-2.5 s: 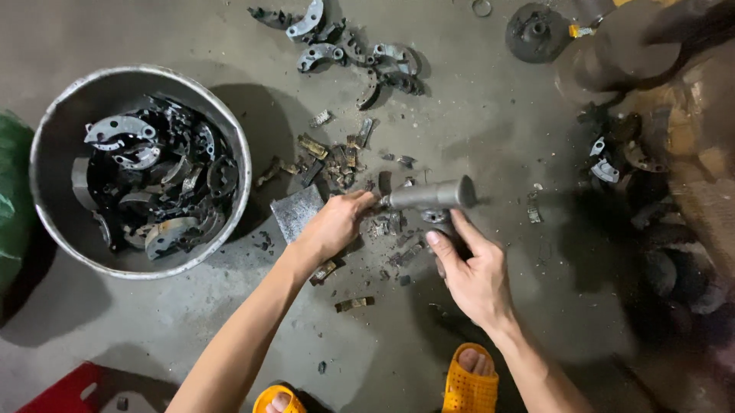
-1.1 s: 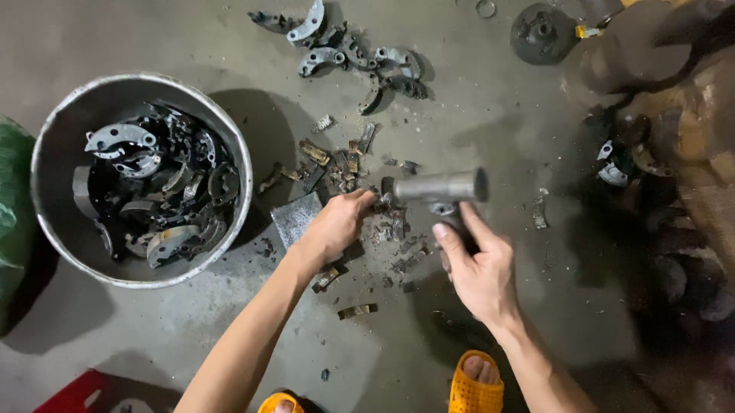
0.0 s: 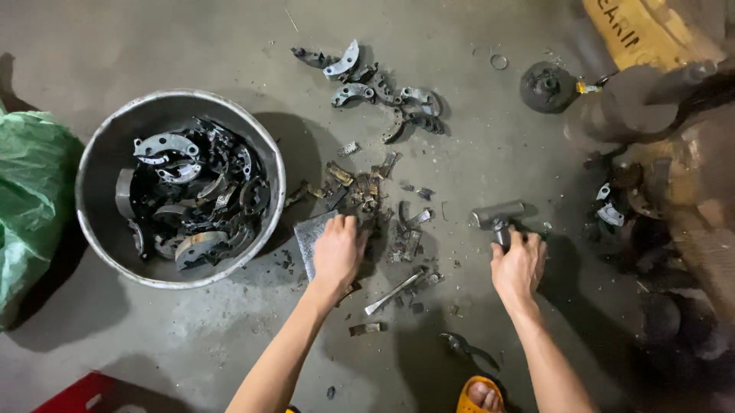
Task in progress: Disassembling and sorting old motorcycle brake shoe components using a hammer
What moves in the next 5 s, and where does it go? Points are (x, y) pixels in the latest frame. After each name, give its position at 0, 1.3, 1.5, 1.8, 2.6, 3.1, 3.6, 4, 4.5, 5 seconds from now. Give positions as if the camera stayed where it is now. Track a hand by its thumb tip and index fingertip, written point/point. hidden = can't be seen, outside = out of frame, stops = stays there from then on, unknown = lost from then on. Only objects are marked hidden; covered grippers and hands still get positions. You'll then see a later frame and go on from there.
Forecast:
steel hammer: (500, 224) (503, 222) (501, 232) (482, 237) (432, 244) (448, 239) (438, 237) (414, 217) (425, 210) (424, 228)
steel chisel: (394, 294) (398, 255) (369, 212) (374, 223) (388, 232) (357, 207) (368, 211) (370, 216) (358, 215) (366, 221)
left hand: (365, 239)/(353, 230) (394, 283)/(394, 280) (377, 243)/(378, 227) (370, 237)/(371, 237) (372, 242)/(380, 245) (363, 220)/(360, 219) (366, 224)/(367, 222) (368, 227)/(371, 223) (363, 225)/(358, 223) (363, 232)/(364, 230)
right hand: (495, 249)/(509, 233) (499, 248)/(513, 238) (493, 245)/(500, 246) (470, 256)/(473, 260) (435, 262)/(436, 258) (445, 264)/(442, 241) (437, 261)/(435, 240) (412, 234)/(406, 212) (424, 234)/(421, 212) (423, 251)/(426, 225)

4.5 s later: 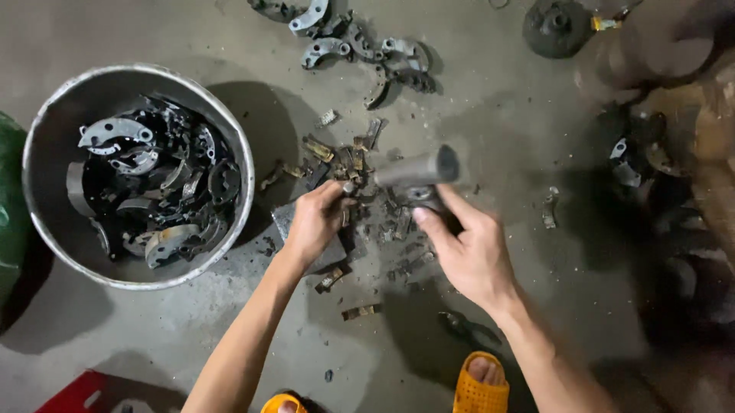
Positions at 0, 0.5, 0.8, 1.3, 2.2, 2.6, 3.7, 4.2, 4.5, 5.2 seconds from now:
steel hammer: (420, 184) (421, 202) (424, 199) (428, 211) (481, 186) (486, 167) (485, 169) (479, 166) (472, 172) (471, 169)
steel chisel: (347, 188) (356, 195) (364, 200) (336, 196) (380, 268) stops
worn brownish brake shoe: (346, 217) hidden hidden hidden (352, 199) (340, 230) (68, 123) stops
gray curved brake shoe: (326, 48) (326, 48) (326, 48) (326, 48) (326, 48) (326, 48) (326, 48) (326, 48) (327, 47) (110, 136)
left hand: (353, 200)/(347, 198) (354, 208)/(355, 206) (353, 210)/(360, 209) (335, 207)/(341, 203) (358, 225)/(339, 204) (337, 249)/(331, 229) (54, 200)/(28, 178) (289, 106)/(283, 83) (309, 67)/(304, 59) (113, 134)/(114, 130)
right hand: (421, 213)/(416, 186) (421, 229)/(424, 198) (426, 228)/(426, 195) (420, 231)/(418, 212) (479, 219)/(489, 192) (484, 187)/(495, 169) (480, 190)/(494, 195) (475, 187)/(488, 196) (469, 195)/(480, 197) (465, 187)/(475, 191)

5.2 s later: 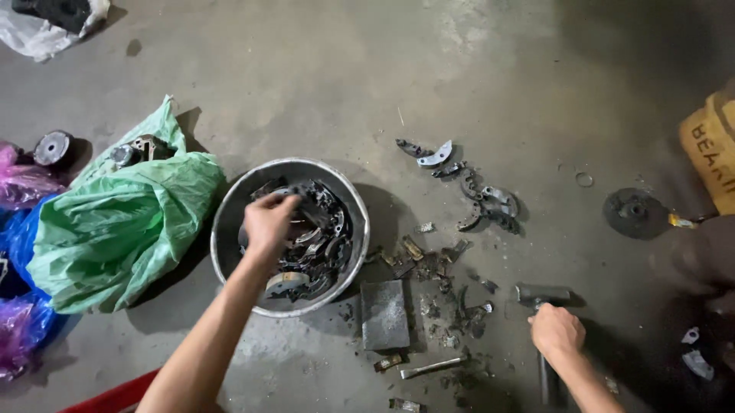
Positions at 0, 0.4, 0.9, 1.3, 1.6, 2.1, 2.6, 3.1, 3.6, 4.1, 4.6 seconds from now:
gray curved brake shoe: (293, 201) (300, 192) (308, 183) stops
silver brake shoe with holes: (436, 156) (436, 156) (447, 147) (447, 155) (332, 190) (344, 211) (356, 231) stops
dark curved brake shoe: (449, 169) (449, 169) (449, 169) (449, 169) (449, 169) (449, 169) (448, 159) (465, 258) (312, 294) hidden hidden
left hand: (296, 200)/(294, 198) (331, 185)/(327, 184) (445, 157)/(439, 152) (444, 171)/(438, 161) (333, 204)/(331, 191) (412, 210)/(399, 190) (440, 170)/(442, 169) (436, 266)/(445, 242) (307, 308)/(306, 289) (409, 245)/(416, 222) (473, 234)/(470, 226)
right hand: (534, 318)/(543, 326) (535, 321)/(544, 328) (545, 345)/(550, 348) (543, 323)/(545, 332) (539, 324)/(544, 335) (538, 324)/(547, 332) (538, 336)/(538, 340) (531, 321)/(540, 329) (539, 320)/(548, 327) stops

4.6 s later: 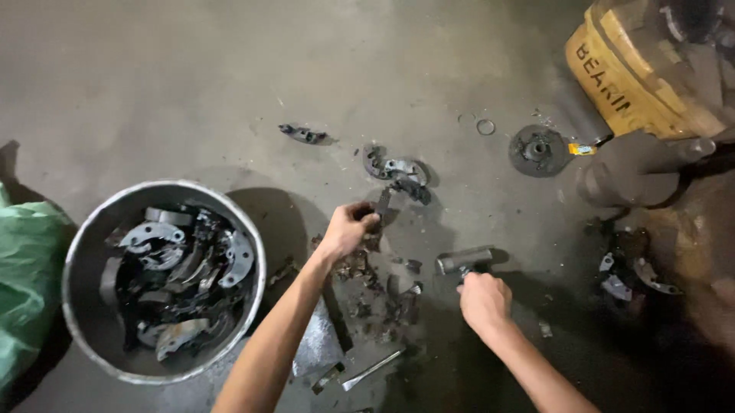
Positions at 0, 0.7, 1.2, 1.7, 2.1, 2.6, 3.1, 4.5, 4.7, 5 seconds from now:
steel hammer: (466, 267) (476, 265) (469, 287) (383, 308) (373, 313) (377, 292) (369, 290) (378, 305) (370, 317) (397, 296)
dark brake shoe with worn lining: (379, 208) (316, 319) (321, 324) (345, 305) (341, 315) (336, 312) (338, 314) (336, 309) stops
left hand: (382, 222)/(379, 212) (309, 333)/(317, 321) (328, 355)/(303, 320) (361, 320)/(348, 306) (354, 321)/(341, 323) (351, 323)/(341, 321) (354, 327)/(340, 325) (349, 323)/(340, 322) stops
right hand: (462, 288)/(471, 294) (475, 292)/(491, 284) (471, 320)/(477, 297) (388, 347)/(398, 347) (380, 336)/(392, 335) (377, 330)/(389, 318) (373, 325)/(387, 318) (373, 342)/(387, 343) (363, 348)/(378, 347) (396, 337)/(407, 335)

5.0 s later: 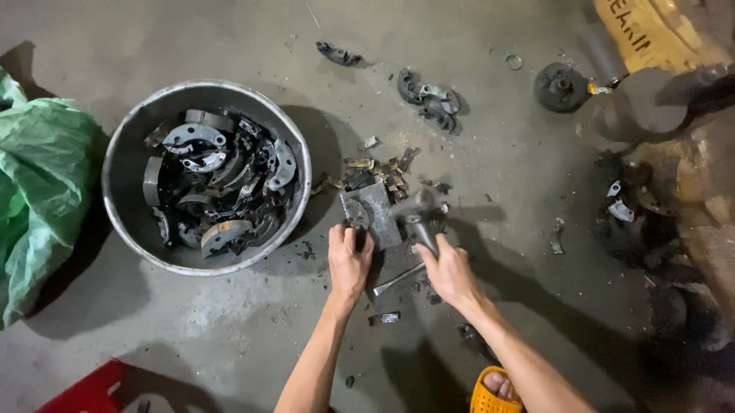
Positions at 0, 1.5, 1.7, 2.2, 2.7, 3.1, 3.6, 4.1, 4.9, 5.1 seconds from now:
steel hammer: (417, 217) (416, 211) (463, 194) (502, 181) (493, 177) (483, 177) (485, 174) (497, 188) (406, 211) (395, 171)
dark brake shoe with worn lining: (358, 221) (360, 243) (362, 251) (222, 288) (166, 230) hidden hidden hidden hidden hidden
black curved brake shoe: (439, 116) (439, 116) (439, 116) (439, 116) (439, 116) (439, 116) (410, 131) (372, 211) (372, 220) (371, 227)
left hand: (368, 237)/(359, 239) (370, 245)/(363, 238) (372, 252)/(361, 246) (241, 284)/(230, 280) (191, 248)/(161, 210) (377, 158)/(382, 149) (383, 148)/(380, 140) (365, 217)/(357, 205) (372, 231)/(360, 227) (373, 232)/(359, 233)
right hand: (416, 253)/(424, 253) (418, 243)/(429, 251) (463, 225)/(468, 234) (501, 210)/(512, 222) (500, 205)/(508, 213) (489, 213)/(501, 215) (491, 211)/(504, 208) (494, 221)/(504, 228) (407, 233)/(420, 231) (408, 219)/(422, 214)

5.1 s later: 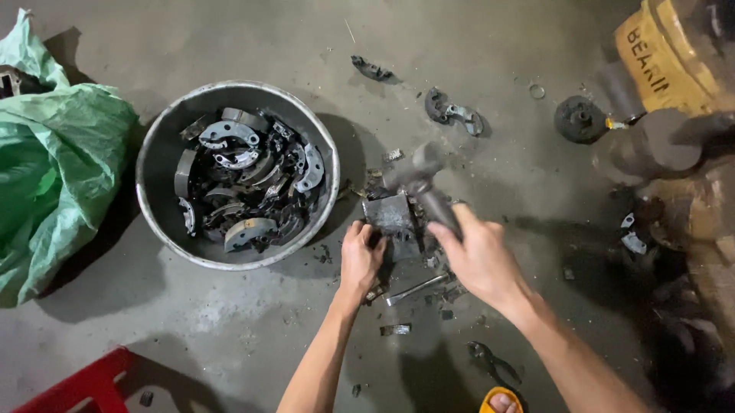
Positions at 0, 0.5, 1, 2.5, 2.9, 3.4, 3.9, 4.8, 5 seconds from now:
steel hammer: (420, 184) (449, 176) (457, 180) (494, 204) (483, 198) (492, 199) (507, 199) stops
dark brake shoe with grooved face: (435, 106) (435, 106) (435, 106) (435, 106) (422, 102) (436, 122) (437, 207) (427, 258) (428, 258)
left hand: (389, 241)/(374, 241) (385, 240)/(372, 237) (386, 237)/(371, 236) (343, 153)/(355, 129) (415, 117)/(398, 113) (407, 134)/(415, 132) (407, 211)/(420, 209) (406, 259)/(412, 261) (409, 259)/(417, 265)
right hand: (431, 231)/(443, 227) (448, 228)/(457, 235) (447, 229)/(461, 237) (516, 228)/(522, 232) (510, 222)/(522, 227) (510, 224)/(521, 220) (533, 223)/(533, 235) stops

